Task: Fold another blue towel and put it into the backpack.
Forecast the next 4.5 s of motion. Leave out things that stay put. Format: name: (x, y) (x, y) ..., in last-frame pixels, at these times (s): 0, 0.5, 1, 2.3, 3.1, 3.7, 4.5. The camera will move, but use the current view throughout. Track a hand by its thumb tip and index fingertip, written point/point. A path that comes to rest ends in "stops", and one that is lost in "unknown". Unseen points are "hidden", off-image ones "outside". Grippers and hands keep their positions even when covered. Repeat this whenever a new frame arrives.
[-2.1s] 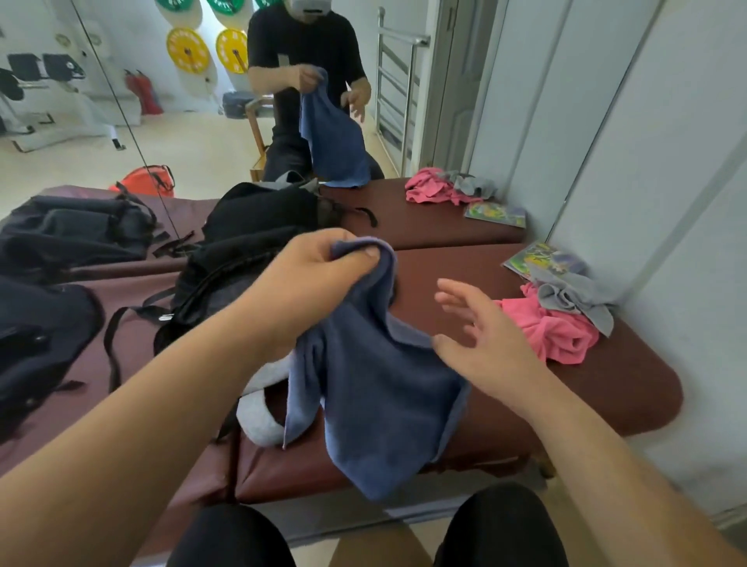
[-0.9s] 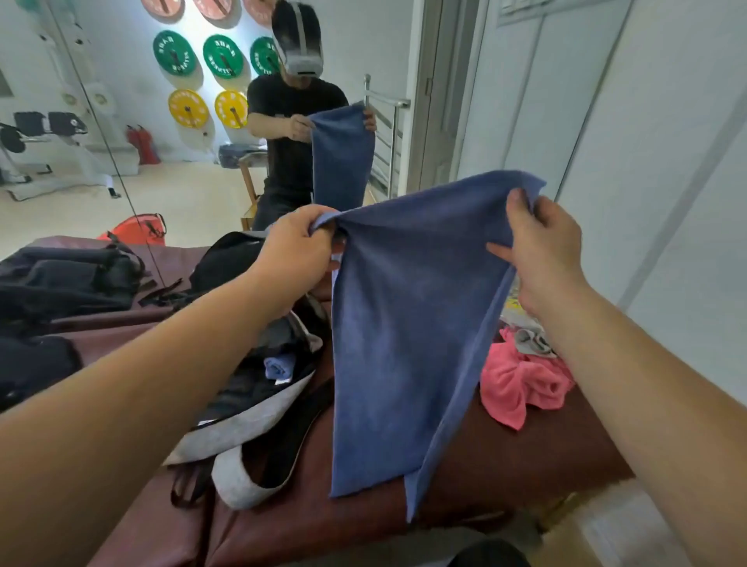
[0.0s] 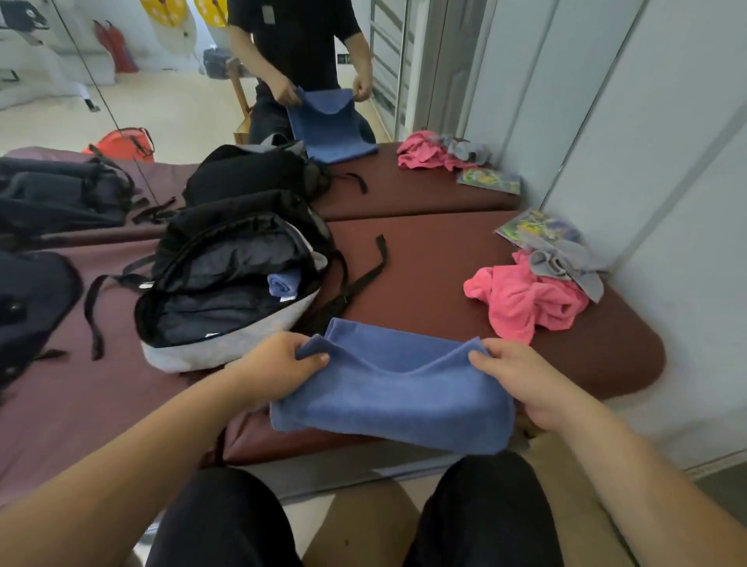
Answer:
blue towel: (394, 392) (389, 381) (390, 400) (364, 426) (341, 436) (325, 434) (343, 405)
left hand: (324, 353)/(315, 368) (346, 324)/(345, 327) (335, 398)/(338, 396) (333, 406)/(332, 405) (352, 390)/(347, 392) (352, 365)/(337, 363) (301, 335)/(301, 335)
right hand: (471, 354)/(465, 365) (460, 340)/(470, 351) (460, 389)/(449, 387) (391, 413)/(398, 417) (367, 397)/(367, 388) (362, 390)/(360, 381) (440, 407)/(446, 412)

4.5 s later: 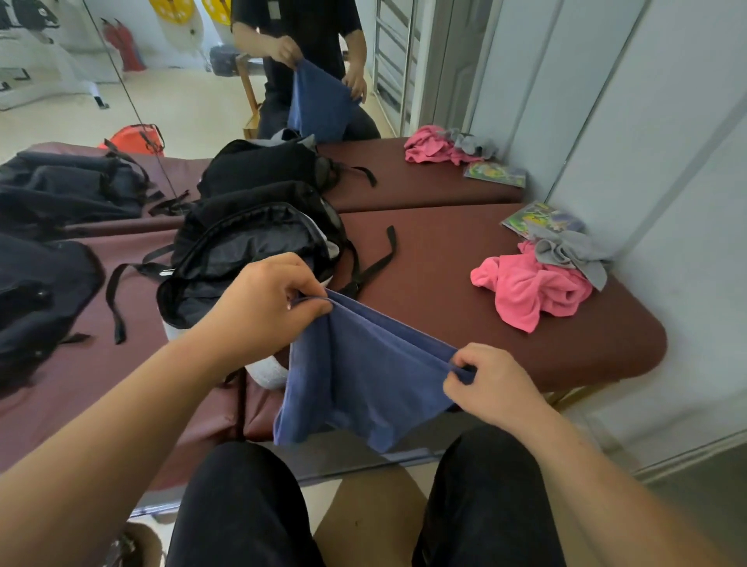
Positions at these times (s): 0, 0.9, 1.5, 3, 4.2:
blue towel: (362, 374) (395, 369) (429, 239) (426, 345) (412, 336)
left hand: (324, 308)/(325, 307) (295, 350)/(293, 327) (331, 239)/(338, 239) (380, 339)/(377, 317) (400, 416)/(409, 381)
right hand: (451, 380)/(457, 383) (508, 323)/(503, 308) (528, 227)/(533, 217) (479, 326)/(474, 316) (445, 370)/(449, 370)

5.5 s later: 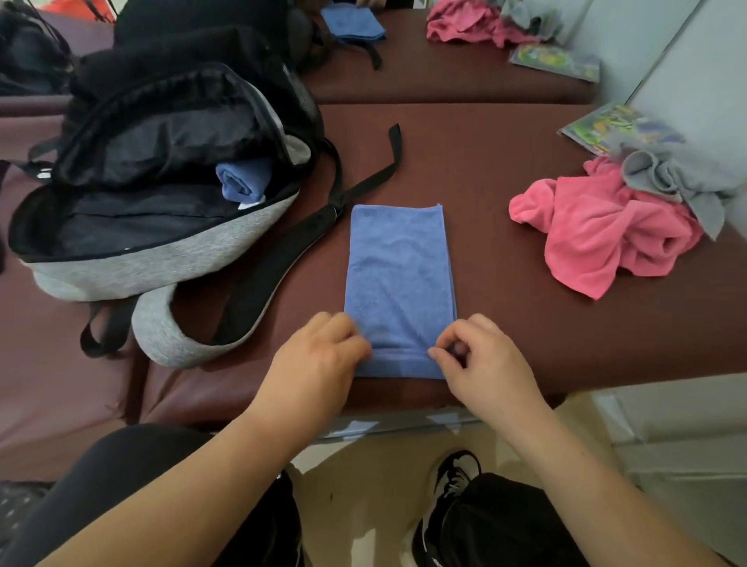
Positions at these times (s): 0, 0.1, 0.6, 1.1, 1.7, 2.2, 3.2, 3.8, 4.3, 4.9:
blue towel: (399, 290) (398, 291) (397, 290) (396, 295) (391, 310) (384, 309) (379, 327) (375, 299) (400, 278) (235, 203)
left hand: (346, 359)/(356, 365) (353, 377)/(364, 386) (351, 357)/(366, 349) (375, 364)/(365, 361) (359, 338)/(344, 341) (361, 349)/(359, 327) (344, 333)/(336, 324) (356, 323)/(340, 304) (390, 307)/(375, 314) (216, 235)/(206, 241)
right hand: (434, 350)/(443, 355) (433, 352)/(433, 355) (427, 360)/(426, 347) (427, 335)/(450, 349) (427, 335)/(453, 350) (410, 356)/(424, 332) (409, 300)/(425, 311) (414, 267)/(420, 283) (392, 277)/(401, 272) (257, 169)/(259, 210)

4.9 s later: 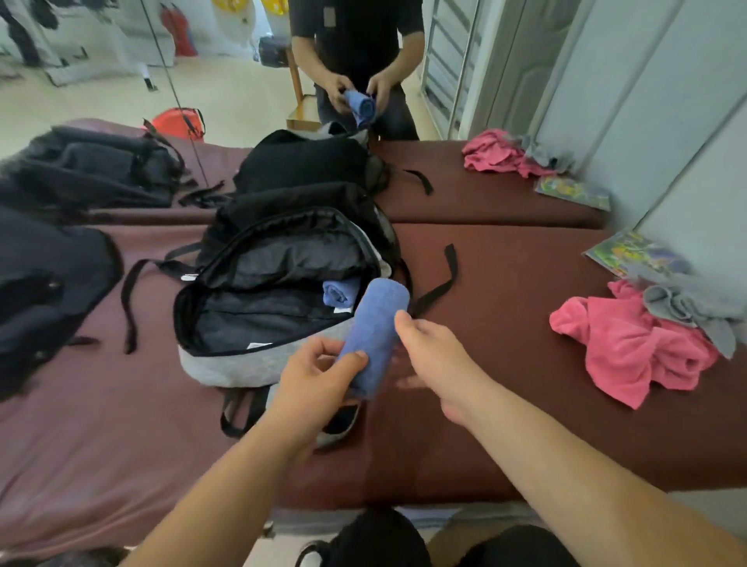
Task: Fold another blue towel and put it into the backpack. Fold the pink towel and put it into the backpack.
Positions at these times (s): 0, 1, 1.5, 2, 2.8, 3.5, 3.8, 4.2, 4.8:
blue towel: (373, 333) (287, 276) (313, 298) stops
pink towel with lettering: (627, 345) (627, 345) (627, 345) (627, 345) (525, 322) (473, 317) (445, 415) (465, 430) (451, 417)
crumpled pink towel: hidden hidden hidden hidden (677, 342) (677, 342) (677, 342) (583, 313) (631, 326)
left hand: (361, 356)/(352, 359) (286, 286)/(279, 291) (289, 313)/(293, 308) (480, 353)/(486, 351) (526, 359)/(511, 343) (463, 312)/(486, 284) (408, 310)/(425, 316) (472, 419)/(459, 420) (423, 441)/(431, 420)
right hand: (393, 312)/(385, 336) (337, 214)/(351, 231) (338, 263)/(333, 249) (513, 334)/(514, 330) (578, 307)/(584, 313) (578, 399)/(568, 379) (567, 412)/(561, 390) (495, 366)/(484, 356) (589, 371)/(604, 359)

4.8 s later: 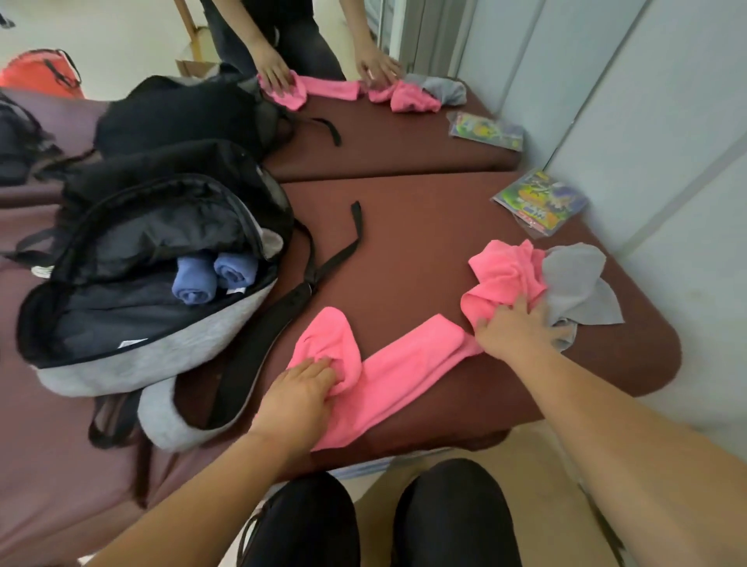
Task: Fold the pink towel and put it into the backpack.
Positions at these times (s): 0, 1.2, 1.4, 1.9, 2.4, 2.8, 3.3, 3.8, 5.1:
pink towel with lettering: (373, 376) (339, 248) (363, 267) (389, 181) (382, 355) (366, 441) (360, 435) (359, 441) (364, 375)
left hand: (323, 414)/(332, 391) outside outside/(125, 80) outside (245, 368)/(249, 394) (282, 403)/(267, 424) (313, 350)/(313, 354) (309, 359)/(323, 352) (260, 407)/(268, 413)
right hand: (486, 320)/(502, 305) (479, 203)/(495, 151) (469, 138)/(455, 165) outside (496, 388)/(507, 394) (462, 402)/(467, 420) (464, 394)/(461, 399) (459, 385)/(459, 387) (468, 436)/(457, 432)

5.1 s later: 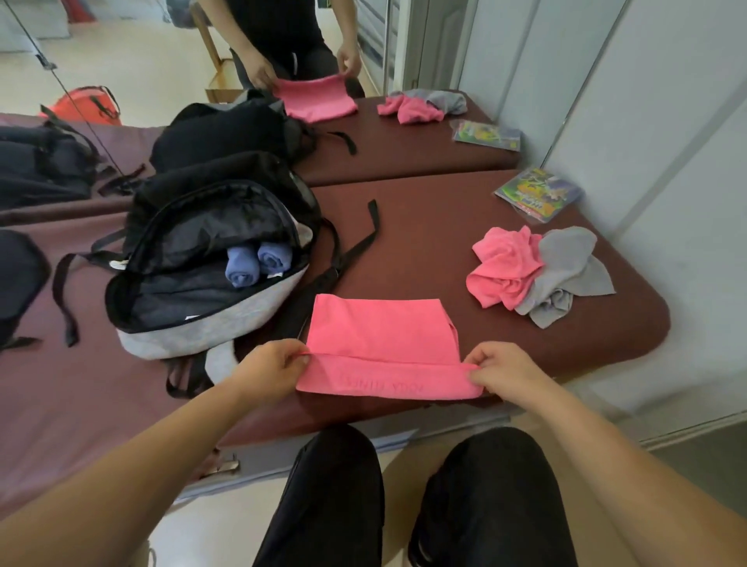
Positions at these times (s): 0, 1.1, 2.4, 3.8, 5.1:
pink towel with lettering: (385, 347) (390, 333) (393, 333) (407, 315) (400, 308)
left hand: (305, 359)/(311, 363) (420, 333)/(393, 314) (420, 337)/(392, 315) (373, 310)/(361, 276) (383, 358)/(391, 346)
right hand: (476, 378)/(467, 375) (457, 331)/(445, 313) (466, 289)/(465, 290) (450, 336)/(465, 348) (419, 357)/(420, 356)

